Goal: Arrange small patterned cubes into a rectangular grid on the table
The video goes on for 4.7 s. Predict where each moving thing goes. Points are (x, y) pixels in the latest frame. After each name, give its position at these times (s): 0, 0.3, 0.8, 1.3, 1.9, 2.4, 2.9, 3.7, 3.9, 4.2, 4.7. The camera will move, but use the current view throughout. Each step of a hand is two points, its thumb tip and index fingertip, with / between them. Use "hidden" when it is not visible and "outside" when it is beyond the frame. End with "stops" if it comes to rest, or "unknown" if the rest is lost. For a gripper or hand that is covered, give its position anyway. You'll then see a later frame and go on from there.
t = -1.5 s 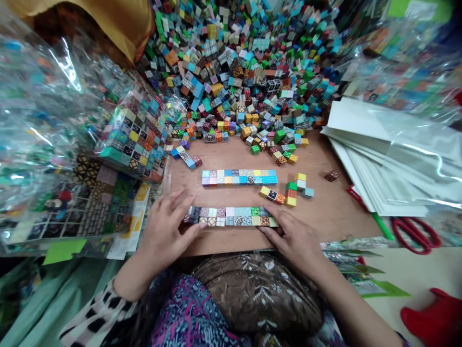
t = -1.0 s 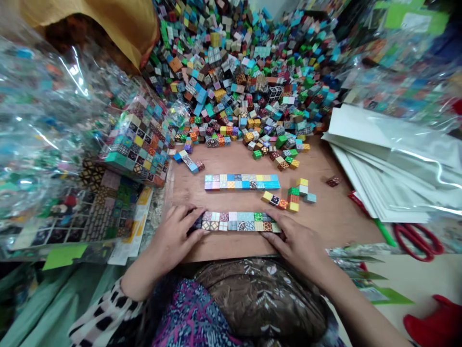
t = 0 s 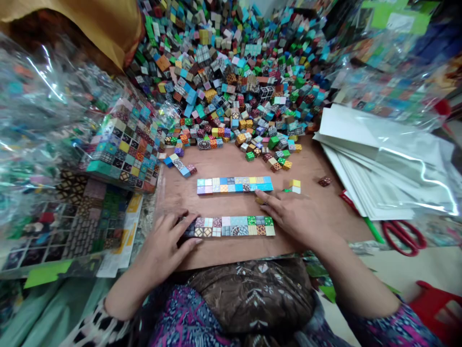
long cube strip, grey and brown patterns: (230, 227) (230, 227) (230, 227) (230, 227) (232, 223) (232, 214) (233, 207) (236, 199) (241, 199) (241, 200) (237, 211)
long cube strip, blue and pastel: (235, 185) (235, 185) (235, 185) (235, 185) (235, 185) (235, 185) (235, 185) (235, 185) (238, 183) (238, 183) (236, 194)
small cube cluster, yellow, orange and green: (285, 192) (285, 193) (286, 192) (303, 187) (306, 181) stops
left hand: (196, 239)/(197, 215) (198, 239)/(199, 215) (198, 239)/(201, 215) (201, 239)/(203, 215) (209, 233)/(211, 212) (201, 227)/(202, 204) (199, 217)/(202, 195) (205, 209)/(204, 186) (216, 214)/(208, 179) (227, 211)/(217, 174) (229, 222)/(220, 188)
right hand: (264, 205)/(258, 193) (277, 205)/(268, 193) (277, 203)/(264, 196) (280, 210)/(279, 198) (231, 231)/(230, 213) (252, 223)/(254, 203) (264, 211)/(262, 198) (263, 205)/(267, 183) (265, 208)/(267, 173) (258, 208)/(255, 173) (252, 218)/(253, 187)

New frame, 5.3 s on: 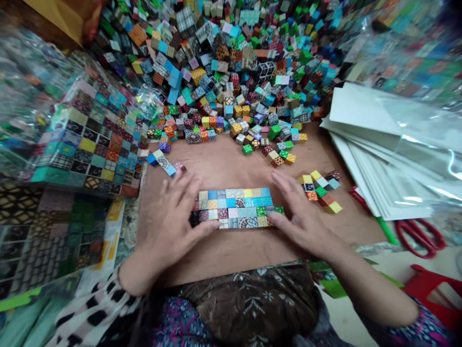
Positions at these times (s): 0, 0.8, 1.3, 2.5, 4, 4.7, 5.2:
long cube strip, grey and brown patterns: (236, 219) (227, 220) stops
long cube strip, blue and pastel: (234, 199) (225, 200) stops
green and cream cube pair: (271, 230) (271, 230) (271, 230) (271, 230) (271, 230) (278, 213) (278, 213)
left hand: (217, 225)/(205, 180) (190, 209)/(181, 182) (192, 208)/(186, 183) (193, 232)/(178, 187) (248, 241)/(245, 192) (266, 223)/(259, 188) (269, 220)/(258, 188)
right hand: (266, 218)/(269, 177) (255, 207)/(257, 177) (248, 211)/(248, 181) (245, 236)/(245, 187) (271, 231)/(283, 193) (271, 231)/(274, 199) (275, 223)/(275, 200)

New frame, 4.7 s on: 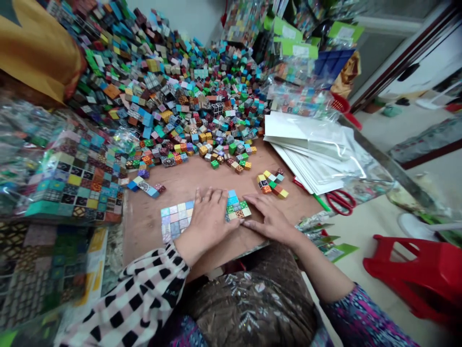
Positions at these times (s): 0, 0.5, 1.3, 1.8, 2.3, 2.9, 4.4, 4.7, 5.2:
left hand: (239, 218)/(229, 193) (240, 215)/(228, 192) (231, 261)/(231, 248) (232, 261)/(231, 247) (233, 260)/(232, 247) (234, 260)/(231, 249) (233, 262)/(230, 258) (233, 263)/(233, 253) (233, 265)/(236, 248)
right hand: (243, 223)/(240, 198) (245, 216)/(241, 199) (262, 217)/(254, 205) (251, 222)/(241, 217) (241, 223)/(232, 219) (227, 226)/(219, 225) (202, 230)/(196, 237) (192, 236)/(188, 241) (182, 245)/(178, 247)

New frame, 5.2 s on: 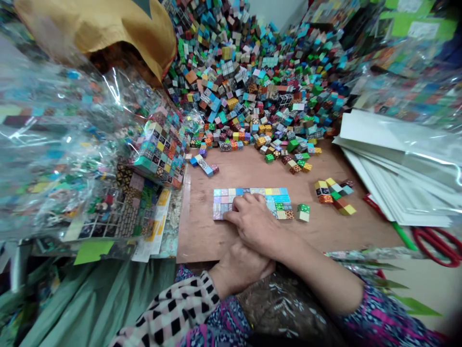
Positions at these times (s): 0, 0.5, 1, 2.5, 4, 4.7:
green and cream cube pair: (304, 212) (304, 212) (305, 209) (303, 204) (307, 185) hidden
right hand: (228, 221)/(224, 222) (234, 224)/(226, 218) (308, 219)/(304, 203) (301, 209)/(299, 197) (335, 200)/(330, 192) (337, 203)/(330, 195)

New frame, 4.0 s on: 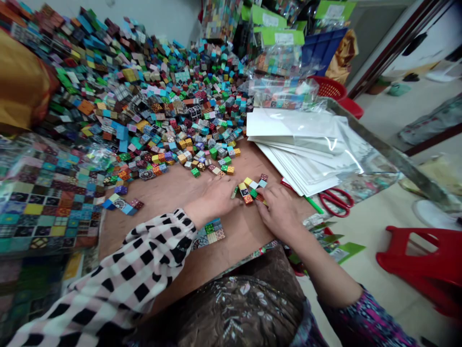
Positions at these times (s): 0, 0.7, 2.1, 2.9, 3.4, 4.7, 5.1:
green and cream cube pair: (235, 192) hidden hidden hidden hidden (232, 201) (231, 200)
left hand: (239, 200)/(240, 182) (246, 202)/(248, 184) (249, 205)/(250, 185) (243, 206)/(251, 188) (244, 203)/(247, 187) (230, 206)/(229, 184) (230, 204)/(228, 200)
right hand: (258, 199)/(255, 191) (260, 201)/(255, 195) (258, 203)/(258, 193) (267, 204)/(265, 194) (262, 211)/(258, 201) (247, 206)/(248, 179) (242, 198)/(240, 186)

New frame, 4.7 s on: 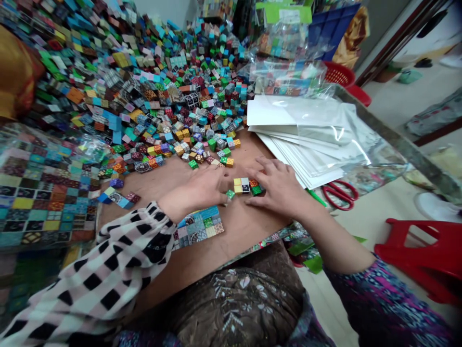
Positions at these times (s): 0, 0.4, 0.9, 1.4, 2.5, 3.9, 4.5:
small cube cluster, yellow, orange and green: (248, 185) (246, 185) (249, 186) (254, 186) (237, 182) (162, 212) (163, 214)
green and cream cube pair: (230, 195) (230, 193) (231, 184) (232, 188) hidden (144, 217) (145, 221)
left hand: (228, 199)/(228, 177) (228, 197)/(226, 193) (234, 190)/(235, 175) (236, 195)/(237, 184) (223, 187)/(231, 170) (118, 223)/(127, 203) (123, 230)/(124, 211)
right hand: (246, 199)/(247, 172) (241, 192)/(239, 179) (245, 195)/(245, 171) (261, 196)/(255, 182) (234, 192)/(230, 174) (156, 216)/(157, 208) (158, 214)/(163, 208)

